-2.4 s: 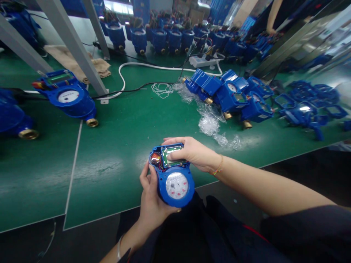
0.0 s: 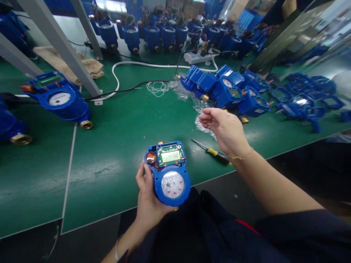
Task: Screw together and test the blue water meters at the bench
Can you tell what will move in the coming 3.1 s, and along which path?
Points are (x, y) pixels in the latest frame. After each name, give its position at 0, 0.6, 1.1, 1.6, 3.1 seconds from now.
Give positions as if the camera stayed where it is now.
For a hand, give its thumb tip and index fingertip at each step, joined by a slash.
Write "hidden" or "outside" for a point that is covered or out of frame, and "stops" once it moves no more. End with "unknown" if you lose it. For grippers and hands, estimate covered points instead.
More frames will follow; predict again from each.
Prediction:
right hand: (204, 112)/(201, 111) (176, 158)/(165, 139) (178, 160)/(164, 142) (177, 160)/(164, 144) (170, 162)/(161, 146)

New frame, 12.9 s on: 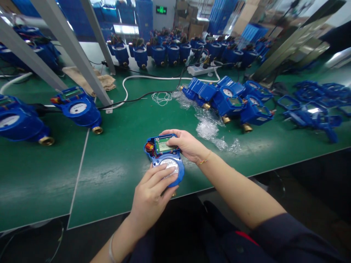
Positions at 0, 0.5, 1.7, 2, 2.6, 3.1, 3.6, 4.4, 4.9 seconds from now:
blue meter housing with LCD circuit board: (166, 156) (167, 156) (166, 155) (167, 155) (166, 156) (167, 155) (167, 154) (169, 149) (172, 150)
water meter body with white dial and brass fittings: (169, 171) (170, 171) (170, 170) (171, 170) (171, 170) (172, 169) (172, 170) (170, 176) (174, 179)
left hand: (175, 184)/(179, 177) (175, 183)/(179, 176) (176, 182)/(180, 176) (176, 182)/(180, 176) (177, 182)/(180, 175) (176, 183)/(181, 175) (163, 186)/(177, 176) (169, 176)/(170, 155) (169, 173)/(170, 157)
right hand: (169, 145)/(162, 135) (171, 146)/(162, 135) (169, 144)/(162, 134) (164, 144)/(162, 133) (185, 143)/(188, 127) (206, 136)/(197, 138) (195, 167)/(195, 161) (183, 177)/(182, 171) (182, 174)/(179, 173)

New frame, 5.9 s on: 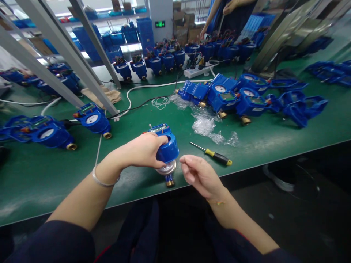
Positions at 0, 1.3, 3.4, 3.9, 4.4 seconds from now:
left hand: (166, 164)/(163, 151) (166, 155)/(165, 149) unknown
right hand: (181, 159)/(176, 164) (170, 164)/(169, 162) unknown

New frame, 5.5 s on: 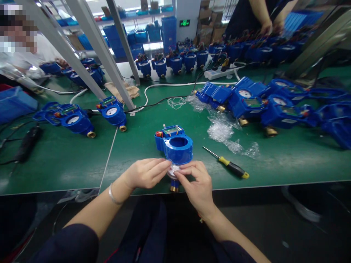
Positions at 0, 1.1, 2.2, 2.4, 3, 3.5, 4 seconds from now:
blue meter housing with LCD circuit board: (176, 145) (182, 142) (178, 143) (180, 144) (175, 143) (178, 144) (184, 155)
water meter body with white dial and brass fittings: (174, 174) (180, 170) (183, 173) stops
left hand: (162, 169)/(170, 169) (184, 151)/(180, 148) (175, 150)/(172, 150) (178, 149)/(174, 150) (168, 144)/(167, 146) (173, 147)/(167, 150) (191, 183)/(176, 170)
right hand: (177, 171)/(178, 174) (178, 158)/(178, 163) (168, 163)/(171, 154) (172, 157)/(175, 157) (173, 151)/(176, 159) (195, 148)/(190, 147) (228, 138)/(225, 129)

